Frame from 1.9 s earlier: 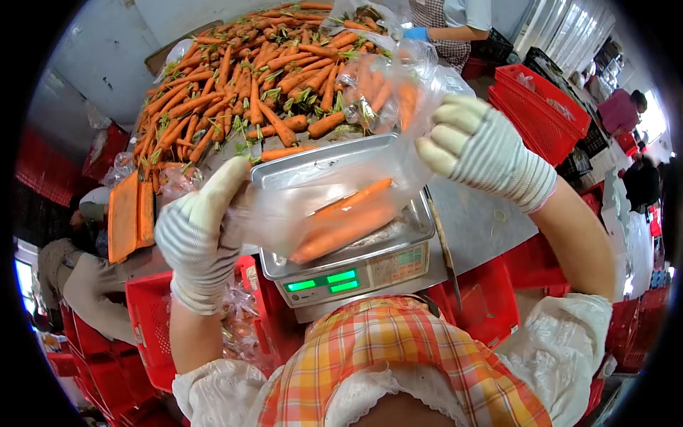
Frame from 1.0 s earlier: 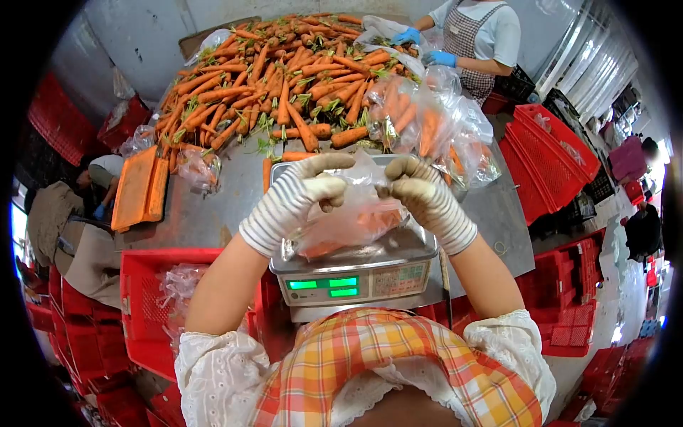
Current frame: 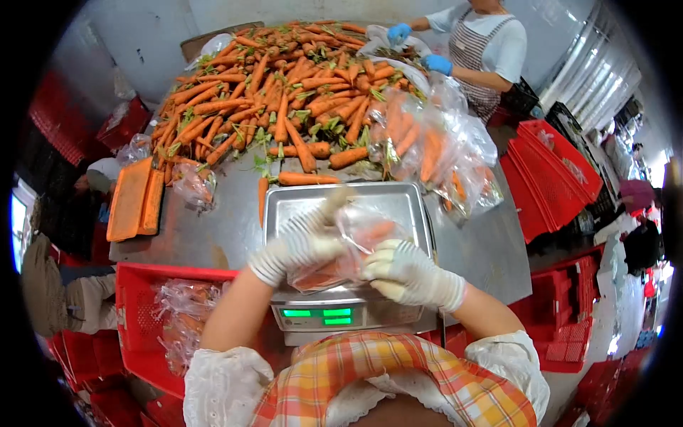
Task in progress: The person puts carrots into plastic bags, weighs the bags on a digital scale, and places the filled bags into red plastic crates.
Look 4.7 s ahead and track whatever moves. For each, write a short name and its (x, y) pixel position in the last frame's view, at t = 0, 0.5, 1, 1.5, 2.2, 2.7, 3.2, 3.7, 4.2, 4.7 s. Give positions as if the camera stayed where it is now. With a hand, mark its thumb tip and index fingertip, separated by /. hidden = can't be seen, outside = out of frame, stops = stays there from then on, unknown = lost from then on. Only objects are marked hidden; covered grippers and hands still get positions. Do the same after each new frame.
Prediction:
clear plastic bag of carrots: (347, 251) (227, 300) (182, 303) (192, 297) (192, 297) (192, 297) (192, 297) (192, 297) hidden hidden
clear plastic bag of carrots: (434, 147) (429, 138) (467, 104) (311, 286) (325, 273) (318, 271) (338, 267) (325, 256) (328, 262) (328, 265)
long tapered carrot: (300, 146) (300, 146) (300, 146) (300, 146) (300, 146) (300, 146) (300, 146) (300, 146) (300, 146) (281, 136)
left hand: (357, 241)/(370, 206) (223, 306)/(226, 278) (200, 280)/(189, 276) (275, 282)/(239, 235) (298, 181)/(262, 115) (222, 330)/(267, 255) (209, 340)/(244, 242) (240, 240)/(263, 213) (300, 145)/(289, 139) (279, 159)/(282, 148)
right hand: (376, 283)/(367, 278) (450, 115)/(449, 116) (522, 41)/(519, 24) (309, 147)/(300, 154) (469, 228)/(447, 199) (331, 291)/(322, 248) (411, 300)/(420, 276) (367, 295)/(358, 260) (342, 270)/(341, 243) (346, 255)/(349, 230)

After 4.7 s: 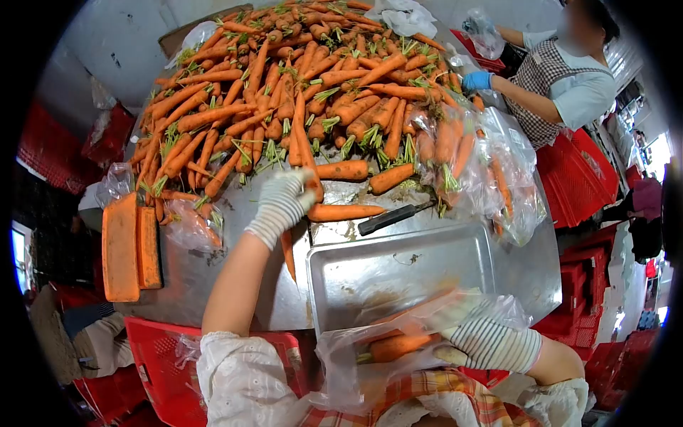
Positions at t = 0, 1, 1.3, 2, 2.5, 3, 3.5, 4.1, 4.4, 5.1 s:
clear plastic bag of carrots: (397, 336) (406, 334) (407, 339) (411, 329) (411, 329) (411, 329) (411, 329) (413, 349) outside (468, 414)
large thick carrot with green stalks: (365, 118) (381, 109) (378, 127) (427, 218) (410, 229) (407, 236) outside (412, 341) outside (466, 405)
left hand: (310, 196)/(310, 178) (357, 122)/(357, 127) (305, 157)/(320, 158) (357, 249)/(344, 186) (314, 216)/(304, 163) (247, 177)/(290, 161) outside/(328, 392) outside/(341, 423) unknown
right hand: (440, 352)/(439, 319) (443, 347)/(434, 324) (486, 286)/(452, 279) (469, 216)/(447, 188) (448, 244)/(449, 210) (446, 254)/(453, 227) unknown

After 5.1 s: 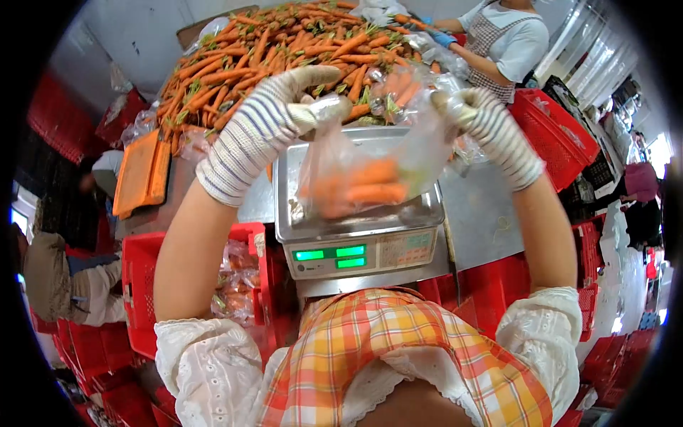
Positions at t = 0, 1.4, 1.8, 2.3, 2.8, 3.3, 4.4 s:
clear plastic bag of carrots: (363, 176) (353, 175) (156, 309) (202, 271) (223, 267) hidden hidden
clear plastic bag of carrots: (451, 118) (451, 118) (460, 111) (487, 123) (337, 158) (350, 167) (346, 146)
left hand: (347, 105)/(340, 75) (316, 172)/(323, 162) (135, 310)/(121, 293) (222, 271)/(218, 262) (208, 216)/(195, 202) (299, 87)/(250, 50) (282, 203)/(297, 151)
right hand: (430, 111)/(435, 118) (436, 113)/(439, 95) (496, 65)/(493, 70) (529, 21)/(519, 14) (325, 109)/(315, 113) (405, 78)/(377, 92) (388, 217)/(379, 179)

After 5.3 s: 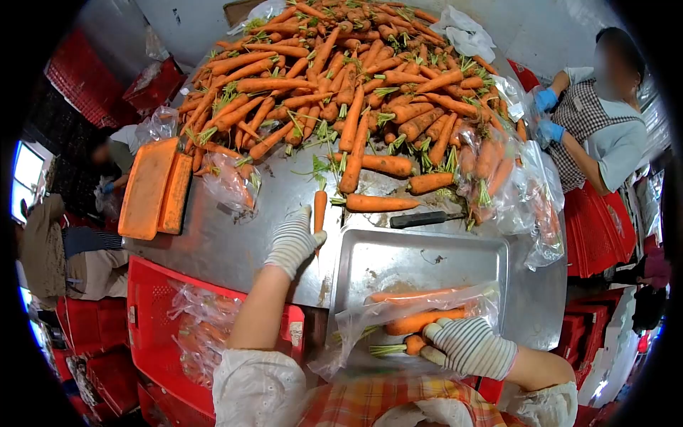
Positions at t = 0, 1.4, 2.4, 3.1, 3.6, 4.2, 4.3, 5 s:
clear plastic bag of carrots: (411, 323) (446, 383) (464, 389) (485, 415) (495, 414) (511, 361) (483, 357) (212, 374)
clear plastic bag of carrots: hidden (550, 228) (550, 228) (550, 228) (550, 228) (550, 228) (550, 228) (595, 237)
left hand: (320, 232)/(306, 210) (336, 373)/(339, 335) (332, 342)/(350, 333) (503, 357)/(519, 298) (492, 363)/(508, 310) (503, 350)/(484, 326) (429, 340)/(427, 324) (189, 387)/(182, 379)
right hand: (426, 352)/(434, 340) (485, 339)/(491, 329) (501, 370)/(495, 359) (510, 327)/(516, 313) (491, 373)/(484, 342) (519, 316)/(527, 293) (537, 270)/(556, 245) (646, 200)/(644, 186)

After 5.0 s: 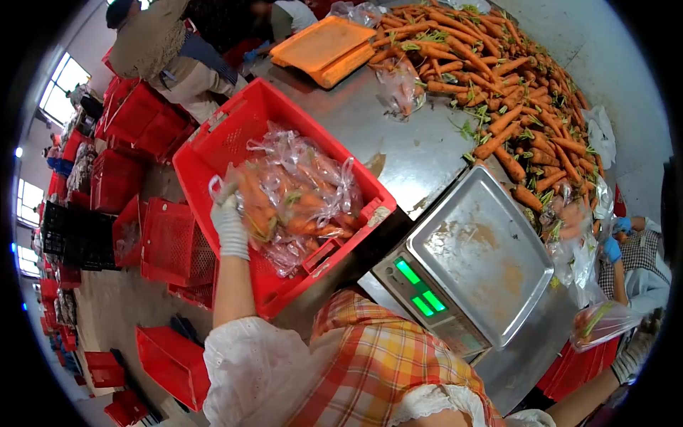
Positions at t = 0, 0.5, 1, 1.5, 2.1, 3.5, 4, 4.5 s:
clear plastic bag of carrots: (267, 201) (293, 215) (298, 209) (292, 211) (292, 199) (365, 265) hidden hidden
clear plastic bag of carrots: (603, 323) (573, 281) (553, 294) (549, 306) (538, 305) (524, 316) (544, 357) (544, 357)
left hand: (234, 194)/(235, 184) (312, 213)/(326, 232) (304, 213)/(309, 221) (317, 207)/(317, 206) (322, 213)/(321, 209) (511, 201)/(521, 160) (506, 297)/(587, 262) (456, 262)/(491, 204)

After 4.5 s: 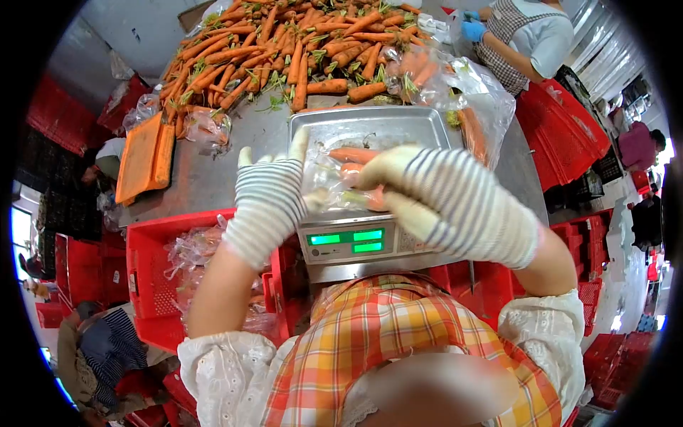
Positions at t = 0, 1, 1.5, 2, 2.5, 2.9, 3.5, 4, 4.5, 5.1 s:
clear plastic bag of carrots: (357, 179) (377, 165) (355, 199) (354, 199) (367, 163) (395, 149) (381, 131) (362, 197) (368, 196) (380, 203)
left hand: (317, 201)/(293, 137) (284, 195)/(290, 187) (311, 217)/(323, 165) (320, 235)/(322, 155) (298, 238)/(287, 153) (346, 250)/(334, 153) (288, 245)/(317, 182) (401, 148)/(384, 71) (357, 129)/(371, 114) (399, 160)/(389, 115)
right hand: (401, 197)/(378, 186) (410, 197)/(395, 192) (390, 214)/(375, 190) (359, 171)/(349, 175) (374, 183)/(369, 175) (466, 187)/(457, 180) (484, 140)/(471, 110) (430, 169)/(415, 134) (413, 184)/(409, 179) (395, 170)/(387, 127)

